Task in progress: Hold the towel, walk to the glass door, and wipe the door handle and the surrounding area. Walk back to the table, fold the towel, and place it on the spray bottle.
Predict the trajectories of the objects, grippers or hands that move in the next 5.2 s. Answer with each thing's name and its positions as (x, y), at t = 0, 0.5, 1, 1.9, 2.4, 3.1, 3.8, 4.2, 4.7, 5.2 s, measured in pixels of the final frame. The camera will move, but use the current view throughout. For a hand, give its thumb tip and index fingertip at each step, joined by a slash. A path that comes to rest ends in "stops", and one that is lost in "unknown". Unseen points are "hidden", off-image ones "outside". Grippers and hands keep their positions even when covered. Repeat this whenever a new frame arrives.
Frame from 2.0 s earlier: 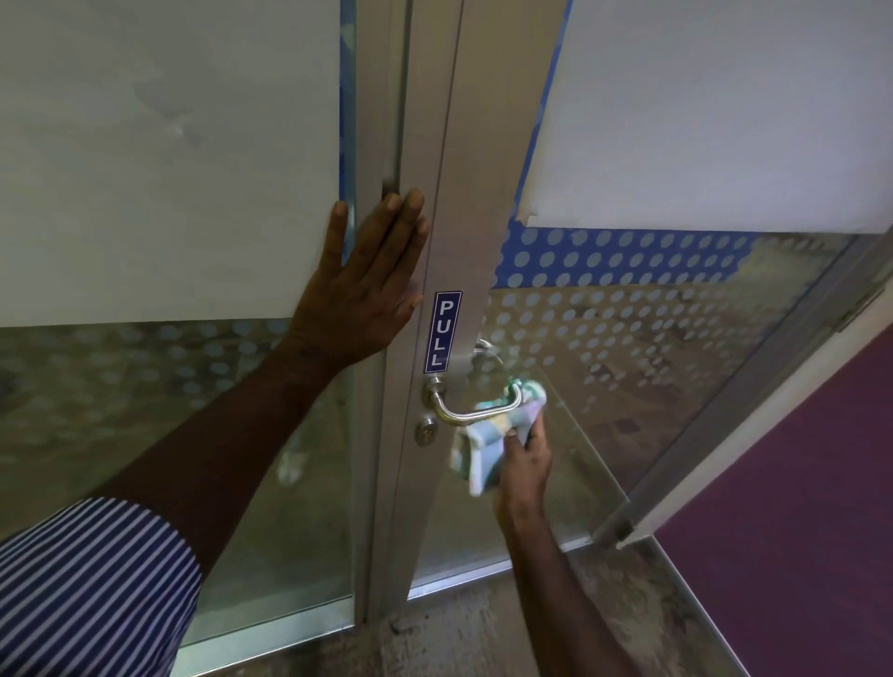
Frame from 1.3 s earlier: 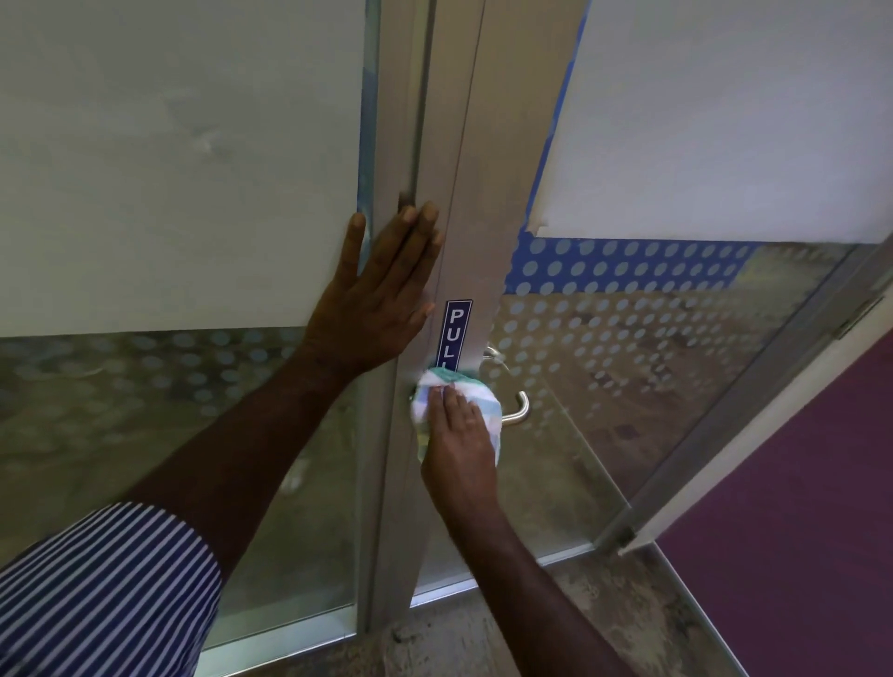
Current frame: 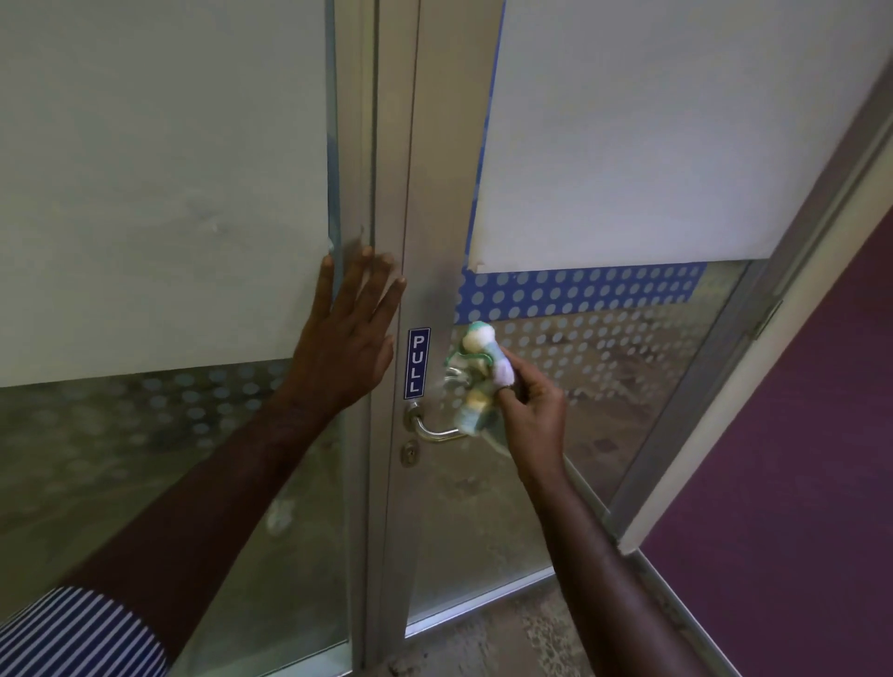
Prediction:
pastel striped towel: (483, 382) (441, 395) (438, 403) (493, 408) (214, 579) hidden hidden hidden hidden hidden
left hand: (385, 332)/(391, 271) (449, 337)/(444, 295) (414, 308)/(419, 314) (482, 496)/(448, 402) (172, 594)/(169, 582) unknown
right hand: (498, 369)/(495, 348) (474, 374)/(465, 343) (491, 330)/(467, 350) (487, 346)/(469, 302) (266, 397)/(293, 264) unknown

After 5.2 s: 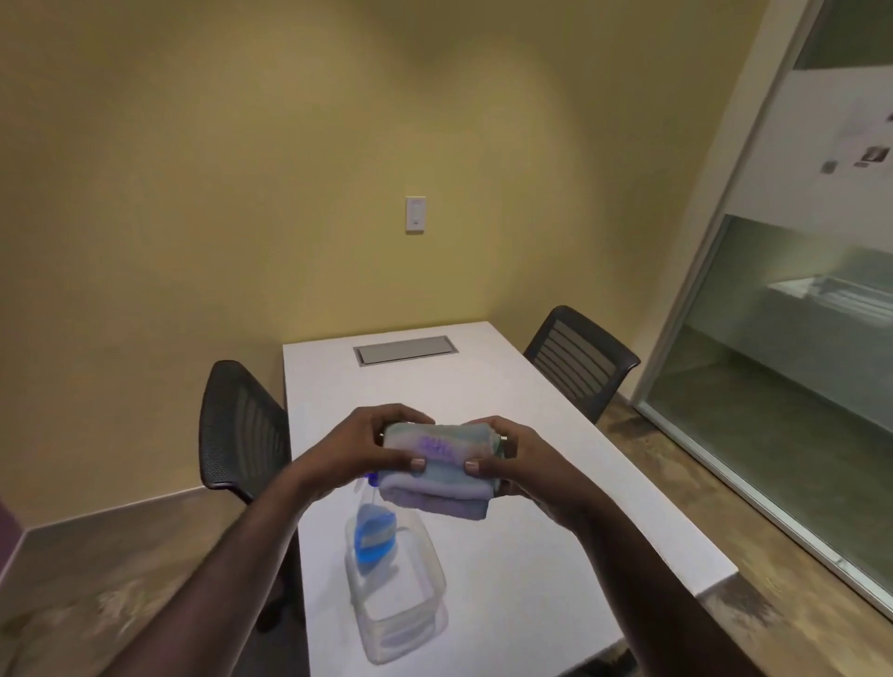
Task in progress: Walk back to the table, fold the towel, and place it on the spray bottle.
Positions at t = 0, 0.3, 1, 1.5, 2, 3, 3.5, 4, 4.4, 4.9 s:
pastel striped towel: (440, 468) (409, 498) (383, 481) (389, 515) (385, 517) (401, 560) (407, 576) stops
left hand: (427, 458)/(432, 425) (402, 500)/(407, 474) (383, 477)/(366, 466) (383, 502)/(343, 466) (358, 514)/(352, 487) (383, 543)/(348, 513) (395, 553)/(364, 534) (396, 545)/(371, 522) (399, 529)/(372, 527) (383, 530)/(347, 543)
right hand: (462, 460)/(460, 436) (419, 472)/(423, 445) (403, 469)/(414, 436) (400, 496)/(399, 435) (400, 499)/(406, 485) (404, 531)/(411, 536) (402, 548)/(415, 551) (400, 552)/(410, 558) (403, 550)/(406, 534) (404, 556)/(419, 510)

